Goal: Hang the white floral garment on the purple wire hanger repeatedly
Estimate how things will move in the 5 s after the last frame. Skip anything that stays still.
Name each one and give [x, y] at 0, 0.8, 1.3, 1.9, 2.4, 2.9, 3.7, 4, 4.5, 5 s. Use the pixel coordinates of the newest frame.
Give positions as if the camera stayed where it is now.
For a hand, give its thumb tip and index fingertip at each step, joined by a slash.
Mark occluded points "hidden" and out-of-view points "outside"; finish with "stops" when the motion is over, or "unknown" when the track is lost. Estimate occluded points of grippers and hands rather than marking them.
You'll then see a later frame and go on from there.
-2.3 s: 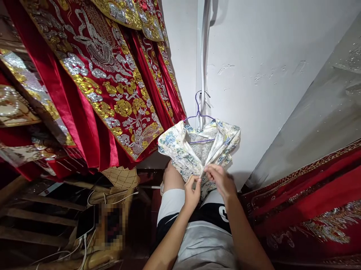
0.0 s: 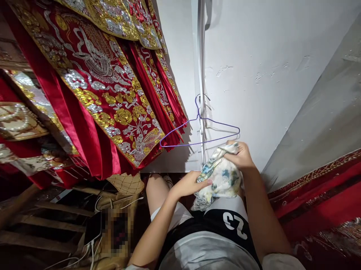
white floral garment: [221, 176] [198, 170] [206, 161] [206, 161] [211, 162] [217, 193] [181, 204] [196, 169] [202, 159] [194, 159]
purple wire hanger: [200, 130] [200, 130] [203, 125] [199, 124] [191, 125] [200, 164] [194, 164] [215, 130] [204, 128] [204, 130]
left hand: [212, 180]/[205, 186] [170, 151]/[170, 149] [173, 135]/[176, 137] [179, 123]/[179, 127] [185, 119]/[184, 125] [196, 155]/[200, 156] [211, 148]/[209, 150] [184, 138]/[188, 127] [189, 176]/[186, 172] [197, 186]/[193, 179]
right hand: [221, 154]/[231, 155] [223, 150]/[218, 152] [233, 134]/[238, 123] [226, 133]/[225, 135] [218, 132]/[217, 136] [200, 153]/[190, 133] [207, 170]/[204, 140] [224, 148]/[230, 127] [217, 148]/[212, 128] [204, 168]/[213, 178]

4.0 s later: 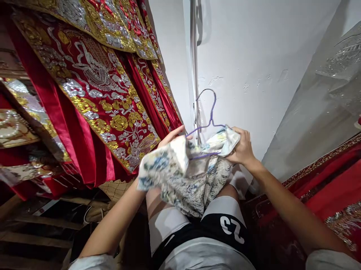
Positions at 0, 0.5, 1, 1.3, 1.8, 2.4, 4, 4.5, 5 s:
white floral garment: [191, 174] [197, 164] [189, 165] [188, 167] [199, 164] [196, 166] [199, 190] [199, 184] [198, 174]
purple wire hanger: [208, 137] [198, 134] stops
left hand: [179, 144]/[183, 133] [185, 182]/[182, 178] [193, 192]/[189, 185] [182, 191]/[175, 187] [196, 184]/[191, 179] [200, 189]/[197, 188] [196, 166]/[198, 167] [189, 189]/[187, 191] [170, 165]/[169, 168]
right hand: [218, 152]/[223, 132] [211, 153]/[206, 134] [199, 173]/[208, 183] [200, 181]/[204, 192] [193, 182]/[196, 192] [199, 134]/[200, 143] [196, 167]/[192, 174] [208, 153]/[205, 147] [227, 152]/[226, 154]

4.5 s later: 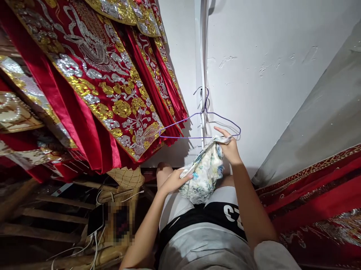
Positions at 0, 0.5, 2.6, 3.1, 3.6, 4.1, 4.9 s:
white floral garment: [204, 174] [203, 165] [211, 158] [227, 169] [180, 202] [179, 171] [199, 161]
purple wire hanger: [202, 125] [202, 125] [208, 121] [207, 130] [188, 168] [191, 135] [202, 126]
left hand: [194, 178]/[191, 180] [175, 154]/[173, 157] [172, 128]/[176, 128] [197, 123]/[195, 123] [185, 146]/[181, 156] [176, 116]/[181, 116] [184, 151]/[176, 147]
right hand: [214, 144]/[211, 138] [234, 143]/[233, 144] unknown

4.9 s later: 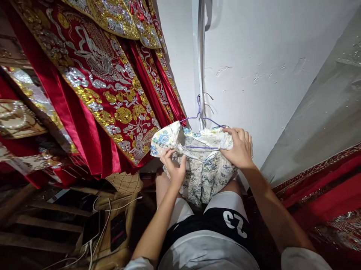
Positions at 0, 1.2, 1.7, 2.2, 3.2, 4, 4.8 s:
white floral garment: [197, 164] [198, 158] [201, 158] [203, 154] [198, 156] [202, 158] [200, 159]
left hand: [183, 154]/[176, 150] [195, 158]/[195, 159] [204, 176]/[204, 165] [209, 179]/[208, 183] [210, 171]/[211, 172] [194, 134]/[194, 137] [197, 141]/[197, 143]
right hand: [223, 145]/[224, 131] [204, 161]/[206, 166] [204, 171]/[207, 179] [203, 172]/[209, 182] [214, 126]/[216, 139] [204, 144]/[204, 152] [203, 140]/[204, 150]

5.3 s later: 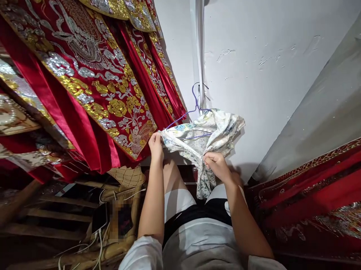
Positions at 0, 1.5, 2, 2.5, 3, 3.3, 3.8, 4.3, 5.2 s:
white floral garment: [208, 146] [210, 165] [201, 161] [198, 161] [199, 162] [208, 155] [218, 155] [210, 176] [206, 149]
purple wire hanger: [196, 121] [196, 121] [196, 121] [196, 121] [202, 123] [201, 118] [200, 115] [184, 145] [218, 109]
left hand: [159, 131]/[161, 136] [190, 168]/[183, 172] [172, 155]/[171, 156] [164, 149]/[163, 148] [171, 129]/[179, 122] [173, 126]/[178, 124] [189, 111]/[192, 112] [179, 136]/[178, 140] [163, 122]/[167, 119]
right hand: [203, 158]/[207, 167] [231, 131]/[231, 125] [228, 138]/[224, 140] [227, 140]/[226, 142] [228, 145]/[221, 137] [243, 131]/[243, 122] [229, 116]/[228, 123] [204, 156]/[199, 152] [229, 127]/[235, 100]

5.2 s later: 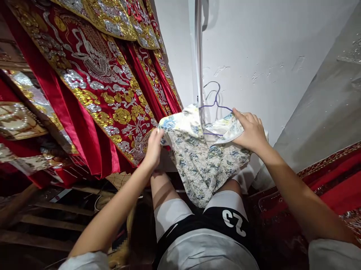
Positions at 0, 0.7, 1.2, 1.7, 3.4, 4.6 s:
white floral garment: [204, 156] [195, 160] [202, 155] [198, 156] [218, 162] [193, 175]
purple wire hanger: [215, 118] [200, 129] stops
left hand: [164, 129]/[168, 126] [186, 168]/[185, 165] [201, 175]/[199, 172] [208, 179]/[208, 185] [216, 176]/[214, 179] [169, 176]/[161, 183]

